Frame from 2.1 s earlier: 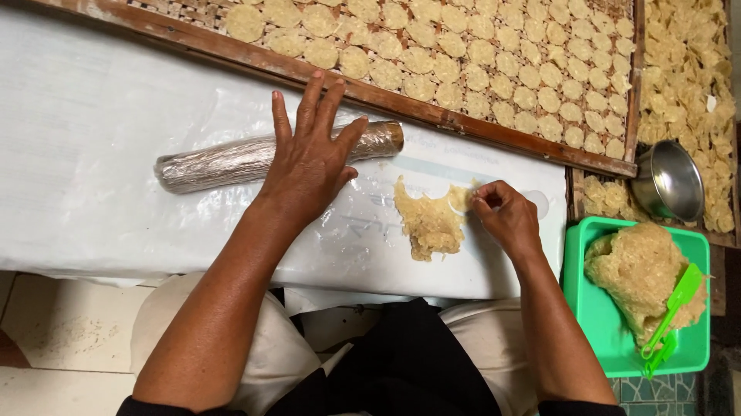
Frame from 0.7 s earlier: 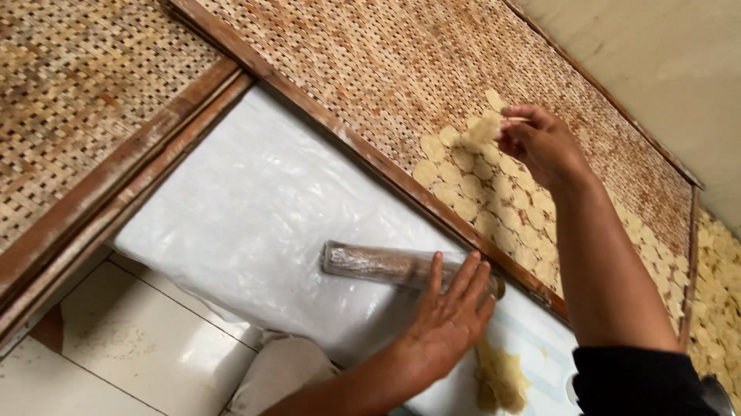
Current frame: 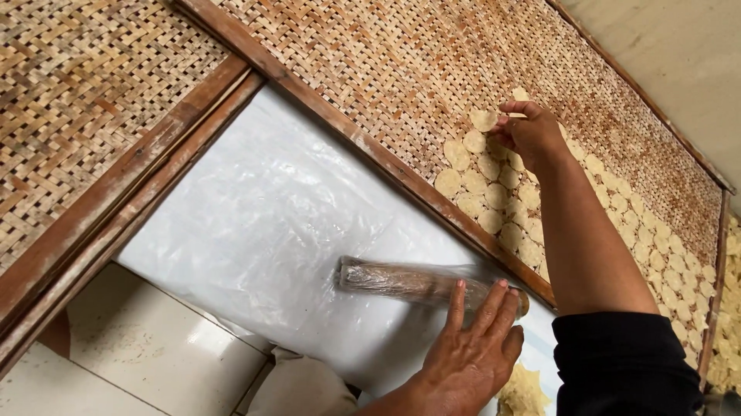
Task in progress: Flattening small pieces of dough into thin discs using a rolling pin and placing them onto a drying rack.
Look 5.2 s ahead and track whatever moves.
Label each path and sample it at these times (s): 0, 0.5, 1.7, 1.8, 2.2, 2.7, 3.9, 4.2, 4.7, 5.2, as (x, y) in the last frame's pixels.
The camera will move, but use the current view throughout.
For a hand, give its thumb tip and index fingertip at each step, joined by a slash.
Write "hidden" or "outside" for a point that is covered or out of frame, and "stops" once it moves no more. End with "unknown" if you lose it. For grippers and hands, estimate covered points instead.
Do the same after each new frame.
plastic-wrapped wooden rolling pin: (432, 288) (433, 288) (434, 332) (460, 361) (498, 408) (507, 385) (487, 317) (489, 327) (503, 354) (504, 361)
small lump of dough: (523, 394) (523, 394) (523, 394) (523, 394) (523, 394) (523, 394) (512, 414) (508, 415) outside outside
left hand: (489, 356)/(508, 334) (484, 367)/(513, 333) (428, 352)/(450, 314) (463, 384)/(479, 341) outside/(515, 395) (498, 370)/(511, 329) (447, 363)/(439, 313) (455, 371)/(441, 321) (467, 387)/(462, 339) (468, 389)/(466, 345)
right hand: (504, 118)/(502, 109) (497, 130)/(491, 106) (491, 362)/(483, 323) (530, 403)/(517, 360) outside/(537, 382) (544, 375)/(542, 330) (529, 347)/(511, 334) (520, 356)/(520, 357) outside outside

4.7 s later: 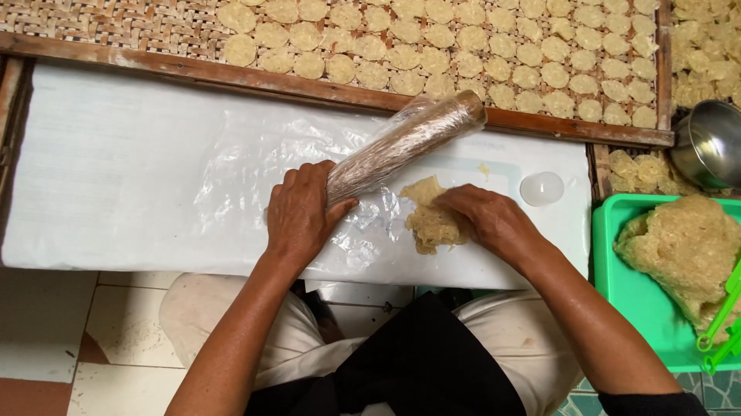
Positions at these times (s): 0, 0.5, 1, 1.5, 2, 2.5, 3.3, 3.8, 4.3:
plastic-wrapped wooden rolling pin: (379, 163) (386, 169) (405, 205) (403, 176) (402, 167) (400, 175) (412, 158) (406, 171) (409, 174)
left hand: (354, 206)/(332, 170) (358, 208)/(343, 173) (385, 226)/(383, 189) (402, 151)/(406, 106) (398, 120)/(401, 92) (420, 212)/(438, 173) (431, 133)/(429, 79) (428, 156)/(423, 110) (422, 155)/(403, 108)
right hand: (453, 212)/(438, 205) (455, 210)/(449, 207) (460, 225)/(457, 189) (462, 162)/(458, 136) (470, 151)/(466, 155) (471, 153)/(466, 155) (470, 113)/(476, 82) (462, 134)/(468, 103) (458, 156)/(466, 119)

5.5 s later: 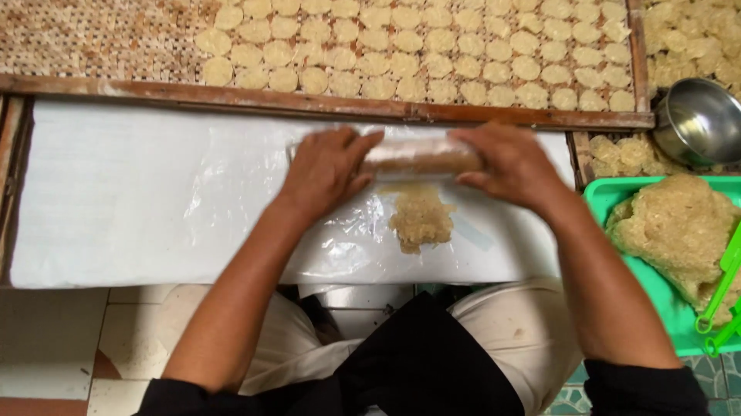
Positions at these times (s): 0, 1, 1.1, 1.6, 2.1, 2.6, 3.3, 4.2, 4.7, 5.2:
plastic-wrapped wooden rolling pin: (391, 157) (393, 183) (393, 177) (397, 183) (406, 178) (401, 178) (398, 167) (402, 166) (400, 189) (397, 204)
left hand: (366, 175)/(380, 135) (382, 163)/(386, 127) (380, 146)/(385, 111) (382, 164)/(377, 122) (381, 196)/(384, 152) (391, 184)/(386, 143) (395, 153)/(385, 104) (383, 130)/(377, 94) (367, 197)/(371, 173) (388, 218)/(373, 171)
right hand: (461, 184)/(453, 138) (446, 152)/(446, 122) (447, 141)/(448, 109) (444, 161)/(452, 122) (461, 201)/(461, 160) (454, 172)/(446, 140) (444, 144)/(451, 107) (446, 128)/(449, 97) (454, 211)/(442, 168) (446, 195)/(441, 162)

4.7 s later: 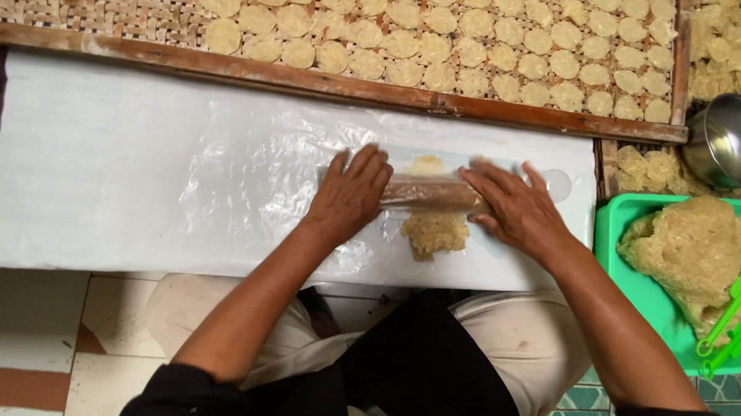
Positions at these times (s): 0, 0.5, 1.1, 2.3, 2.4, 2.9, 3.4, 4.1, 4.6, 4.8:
plastic-wrapped wooden rolling pin: (415, 192) (409, 200) (407, 157) (405, 203) (404, 187) (410, 188) (305, 170) (232, 168) (225, 168) (226, 173)
small translucent plastic cutter cup: (556, 185) (556, 185) (556, 185) (556, 185) (556, 185) (556, 185) (547, 189) (404, 172) (388, 173) (384, 179)
left hand: (377, 197)/(384, 171) (401, 224)/(388, 171) (396, 129)/(393, 78) (391, 198)/(381, 151) (392, 169)/(386, 122) (409, 185)/(385, 144) (283, 210)/(262, 172) (289, 188)/(255, 128) (316, 182)/(275, 124) (324, 190)/(288, 134)
right hand: (470, 220)/(462, 173) (465, 204)/(461, 166) (461, 124)/(473, 80) (469, 177)/(473, 140) (469, 154)/(474, 118) (467, 165)/(482, 119) (550, 205)/(548, 169) (426, 184)/(411, 147) (421, 186)/(404, 150) (422, 186)/(404, 156)

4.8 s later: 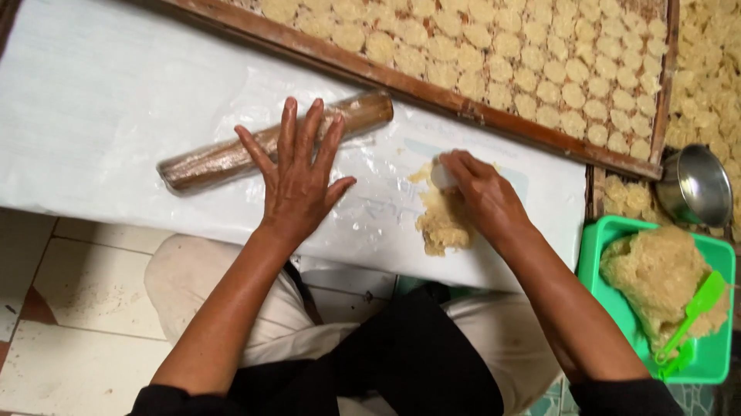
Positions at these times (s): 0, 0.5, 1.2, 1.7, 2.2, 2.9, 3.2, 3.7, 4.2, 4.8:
small translucent plastic cutter cup: (443, 174) (441, 185) (534, 210) stops
thin dough disc: hidden hidden (438, 186) (453, 187) (468, 187) (447, 177) (444, 182) (449, 182) (505, 177) (503, 166)
left hand: (355, 178)/(342, 115) (365, 180)/(380, 152) (404, 183)/(401, 183) (411, 163)/(405, 162) (406, 189)/(418, 176) (407, 154)/(421, 143) (419, 162)/(437, 147) (422, 172)/(434, 165) (417, 180)/(432, 165) (424, 192)/(434, 189)
right hand: (451, 189)/(442, 157) (447, 204)/(440, 169) (506, 207)/(518, 170) (420, 168)/(408, 130) (519, 176)/(515, 170) (467, 141)/(445, 127) (471, 177)/(461, 172) (466, 188)/(467, 180) (521, 180)/(519, 164) (529, 178)/(514, 152)

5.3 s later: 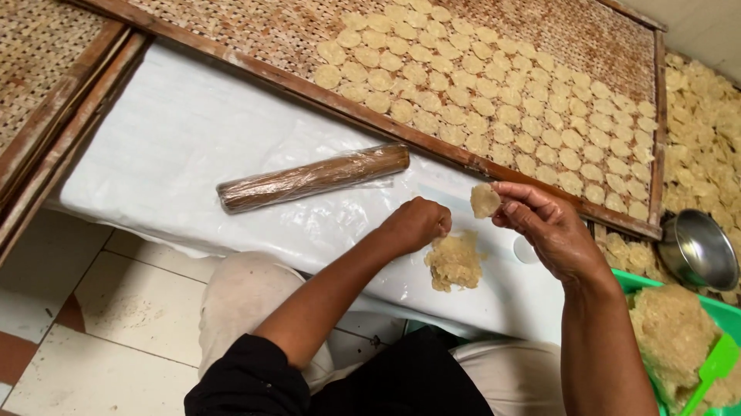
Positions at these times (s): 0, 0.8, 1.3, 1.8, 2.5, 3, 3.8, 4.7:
thin dough disc: (485, 201) (469, 192) (451, 187) (413, 66) outside outside outside hidden
left hand: (441, 234)/(441, 239) (439, 163)/(450, 160) (432, 153)/(444, 152) (338, 116)/(342, 95) (301, 121)/(323, 107) (317, 126)/(335, 105) (322, 107)/(340, 93) (413, 216)/(427, 198)
right hand: (508, 209)/(495, 191) (495, 205)/(488, 173) (472, 180)/(476, 146) (442, 46)/(434, 35) outside outside outside (530, 228)/(517, 215)

